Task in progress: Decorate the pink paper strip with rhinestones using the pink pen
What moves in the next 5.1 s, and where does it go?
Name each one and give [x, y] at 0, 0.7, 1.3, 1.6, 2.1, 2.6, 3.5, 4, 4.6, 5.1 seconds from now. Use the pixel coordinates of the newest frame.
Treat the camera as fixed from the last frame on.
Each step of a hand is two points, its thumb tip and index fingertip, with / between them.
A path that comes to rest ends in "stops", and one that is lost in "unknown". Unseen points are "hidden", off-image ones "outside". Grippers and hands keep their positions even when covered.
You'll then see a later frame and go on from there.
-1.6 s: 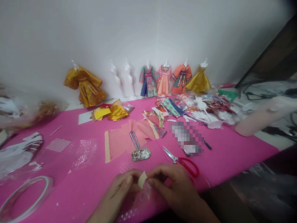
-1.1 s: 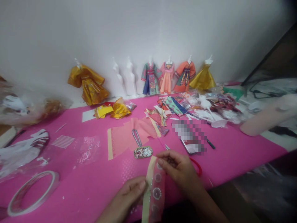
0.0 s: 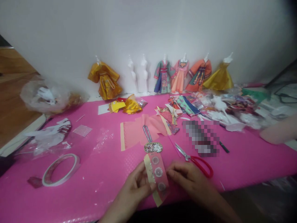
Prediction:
pink paper strip with cream border and floral circles: [156, 177] [160, 180] [161, 180] [152, 176] [120, 147] [132, 158] [133, 158] stops
pink pen: [174, 147] [174, 147] [174, 147] [174, 147] [174, 147] [174, 147] [172, 152] [170, 155] [174, 133] [180, 136]
left hand: [160, 184]/[161, 159] [166, 193]/[165, 164] [171, 194]/[172, 167] [158, 182]/[158, 160] [125, 149]/[125, 135] [137, 161]/[140, 145] [135, 160]/[139, 144] [135, 162]/[139, 144] [135, 159]/[138, 143] [138, 166]/[141, 141]
right hand: [168, 172]/[173, 185] [164, 169]/[170, 179] [161, 169]/[163, 179] [165, 163]/[165, 176] [169, 162]/[167, 162] [186, 160]/[186, 159] [173, 138]/[168, 139] [168, 150]/[167, 146] [168, 131]/[165, 132] [173, 136]/[170, 136]

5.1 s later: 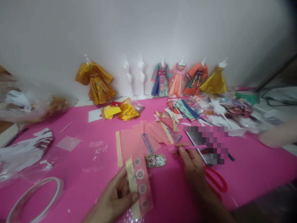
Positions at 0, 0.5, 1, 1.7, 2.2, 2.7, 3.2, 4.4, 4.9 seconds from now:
pink pen: [188, 148] [181, 165] [177, 172] [178, 152] [172, 156] [172, 155] [172, 155] [172, 168] [172, 168]
left hand: [144, 194]/[144, 158] [144, 188]/[146, 159] [142, 188]/[145, 160] [145, 188]/[147, 162] [143, 187]/[145, 160] [143, 190]/[147, 159] [145, 189]/[148, 160] [148, 192]/[151, 164] [149, 192]/[152, 164]
right hand: [180, 147]/[175, 147] [174, 157]/[168, 156] [170, 162]/[165, 162] [171, 152]/[166, 157] [165, 157]/[162, 161] [164, 157]/[162, 161] [164, 157]/[162, 161] [159, 172]/[153, 173] [158, 173]/[152, 174]

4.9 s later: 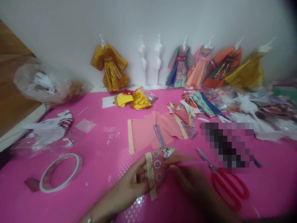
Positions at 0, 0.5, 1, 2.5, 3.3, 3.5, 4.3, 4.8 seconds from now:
pink pen: [187, 164] [186, 164] [186, 164] [186, 150] [187, 151] [196, 152] [189, 165] [189, 165]
right hand: [171, 166]/[165, 166] [171, 166]/[164, 166] [170, 166]/[163, 167] [177, 150]/[176, 160] [177, 150]/[175, 157] [181, 151]/[175, 154] [172, 167]/[166, 167] [171, 167]/[165, 167]

